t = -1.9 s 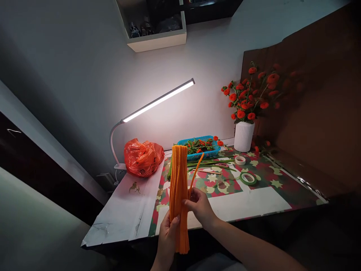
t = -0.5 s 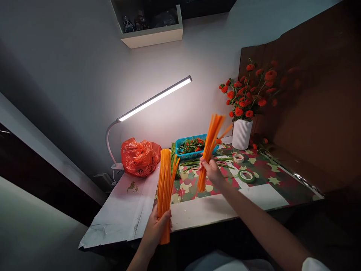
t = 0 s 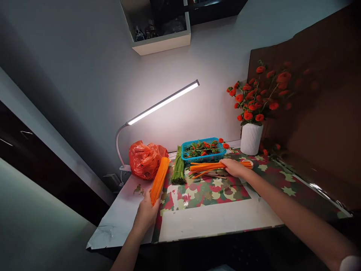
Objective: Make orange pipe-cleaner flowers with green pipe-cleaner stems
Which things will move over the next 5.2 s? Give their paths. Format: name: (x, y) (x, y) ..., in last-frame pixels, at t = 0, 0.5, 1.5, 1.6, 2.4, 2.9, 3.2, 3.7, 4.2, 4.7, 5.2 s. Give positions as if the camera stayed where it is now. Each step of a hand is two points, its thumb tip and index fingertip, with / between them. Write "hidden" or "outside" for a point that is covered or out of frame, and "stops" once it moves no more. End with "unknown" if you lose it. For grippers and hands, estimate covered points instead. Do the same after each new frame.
large orange pipe-cleaner bundle: (159, 182) (167, 170) (163, 173) stops
large green pipe-cleaner bundle: (179, 166) (179, 166) (173, 167) (171, 172) (162, 232) (165, 231) (161, 233) (143, 229) (142, 184) (177, 190) (176, 190)
left hand: (156, 198)/(154, 191) (164, 183)/(161, 173) (179, 175)/(177, 177) (176, 179)/(176, 183) (163, 269)/(167, 243) outside/(162, 242) outside/(163, 247) (149, 251)/(152, 234) (160, 203)/(156, 199) (185, 204)/(179, 198) (187, 205)/(181, 198)
right hand: (227, 167)/(220, 167) (222, 163)/(214, 158) (194, 184)/(191, 180) (195, 184)/(192, 180) (183, 189)/(184, 191) (189, 173)/(189, 173) (194, 165)/(194, 166) (228, 160)/(228, 162) (249, 164)/(252, 166) (209, 198)/(202, 196) (200, 196)/(194, 189)

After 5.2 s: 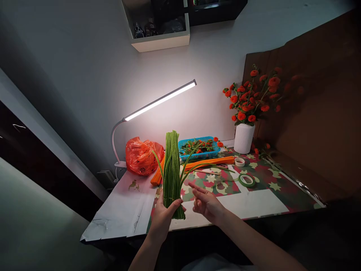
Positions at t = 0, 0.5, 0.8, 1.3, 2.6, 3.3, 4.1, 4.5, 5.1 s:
large green pipe-cleaner bundle: (172, 175) (182, 176) (181, 177) (180, 178) (196, 180) (200, 181) (212, 164) (217, 163) (210, 164)
left hand: (181, 198)/(176, 192) (189, 209)/(187, 206) (187, 213)/(186, 206) (188, 206)/(188, 199) (180, 205)/(181, 216) (184, 204)/(190, 212) (178, 211)/(178, 209) (165, 202)/(164, 204) (169, 193)/(168, 191)
right hand: (194, 189)/(188, 184) (169, 205)/(170, 196) (170, 199)/(171, 193) (168, 201)/(174, 196) (188, 198)/(181, 185) (202, 202)/(189, 188) (197, 177)/(196, 167) (194, 187)/(192, 177) (192, 185)/(193, 178)

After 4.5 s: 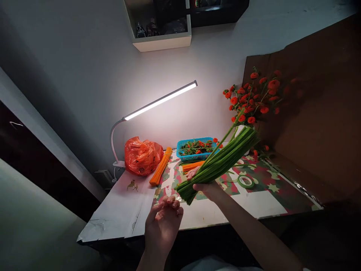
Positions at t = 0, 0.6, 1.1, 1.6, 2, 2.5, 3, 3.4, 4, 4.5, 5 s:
large green pipe-cleaner bundle: (217, 163) (209, 165) (200, 166) (188, 171) (178, 183) (182, 199) (183, 200) (181, 196) (182, 202) (164, 175) (163, 178)
small green pipe-cleaner bunch: hidden hidden hidden hidden hidden hidden hidden (191, 174) (207, 163) (229, 160) (237, 161)
left hand: (164, 203)/(164, 204) (168, 194)/(168, 191) (168, 184)/(170, 183) (175, 186)/(175, 176) (186, 184)/(184, 181) (187, 197)/(186, 195) (187, 197)/(184, 194) (186, 192)/(185, 189) (189, 200)/(186, 197) (169, 171)/(164, 160) (164, 174)/(157, 163)
right hand: (194, 188)/(192, 178) (192, 186)/(192, 179) (187, 195)/(187, 188) (186, 194)/(186, 187) (183, 210)/(184, 204) (190, 173)/(189, 173) (190, 176)/(192, 176) (191, 174)/(190, 177) (215, 145)/(215, 152) (224, 147)/(223, 150) (231, 152)/(230, 155)

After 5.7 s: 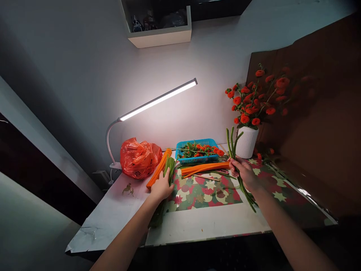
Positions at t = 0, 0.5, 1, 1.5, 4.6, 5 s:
large green pipe-cleaner bundle: (164, 188) (163, 185) (167, 185) (170, 180) (165, 169) (165, 169)
small green pipe-cleaner bunch: (237, 170) (239, 169) (233, 159) (223, 166) (201, 166) (201, 166)
left hand: (172, 184)/(169, 168) (169, 166)/(167, 160) (175, 160)/(172, 158) (173, 155)/(172, 155) (189, 173)/(192, 171) (191, 178)/(193, 176)
right hand: (230, 159)/(229, 162) (232, 158)/(231, 161) (227, 152)/(228, 156) (220, 170)/(218, 170) (213, 159)/(210, 160) (203, 170)/(200, 167)

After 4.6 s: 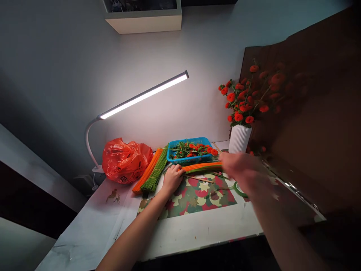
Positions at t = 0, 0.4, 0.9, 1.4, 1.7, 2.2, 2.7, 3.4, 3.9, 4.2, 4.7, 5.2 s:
single orange pipe cleaner: hidden hidden hidden hidden hidden hidden hidden (193, 158) (214, 207) (197, 248) (164, 264) (116, 224)
single orange pipe cleaner: hidden hidden hidden hidden hidden hidden hidden (198, 157) (212, 187) (195, 214) (169, 217) (261, 176)
left hand: (182, 175)/(185, 173) (184, 180)/(186, 178) (187, 183)/(193, 183) (189, 183)/(193, 178) (189, 184)/(193, 178) (188, 184)/(192, 176) (187, 185)/(193, 175) (187, 185)/(193, 175) (187, 172)/(192, 166) (182, 165)/(185, 170) (190, 173)/(191, 184) (172, 177)/(172, 178)
right hand: (207, 161)/(204, 162) (196, 171)/(193, 168) (195, 168)/(194, 169) (195, 167)/(194, 167) (196, 166)/(194, 165) (197, 162)/(194, 163) (195, 164)/(195, 163) (194, 155)/(196, 159) (191, 171)/(194, 181) (184, 191)/(185, 191) (187, 172)/(188, 174) (220, 166)/(221, 168)

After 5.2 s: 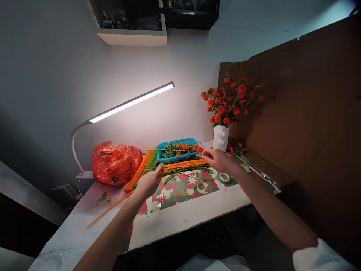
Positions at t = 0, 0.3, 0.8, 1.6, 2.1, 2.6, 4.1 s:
single orange pipe cleaner: (121, 200) (136, 206) (150, 190) (138, 202) stops
single orange pipe cleaner: (234, 163) (252, 188) (242, 172) (213, 175) (207, 186) (206, 185) (202, 179)
thin wooden stick: (191, 176) (191, 176) (191, 176) (181, 179) (187, 179) (190, 178) (183, 181)
left hand: (164, 173)/(163, 175) (173, 187)/(176, 190) (180, 180)/(184, 176) (171, 173)/(173, 175) (178, 180)/(179, 179) (178, 179)/(178, 182) (179, 184)/(175, 192)
right hand: (204, 159)/(205, 160) (221, 179)/(221, 177) (218, 171)/(216, 169) (187, 173)/(188, 174) (182, 178)/(182, 182) (181, 176)/(182, 184) (178, 187)/(182, 190)

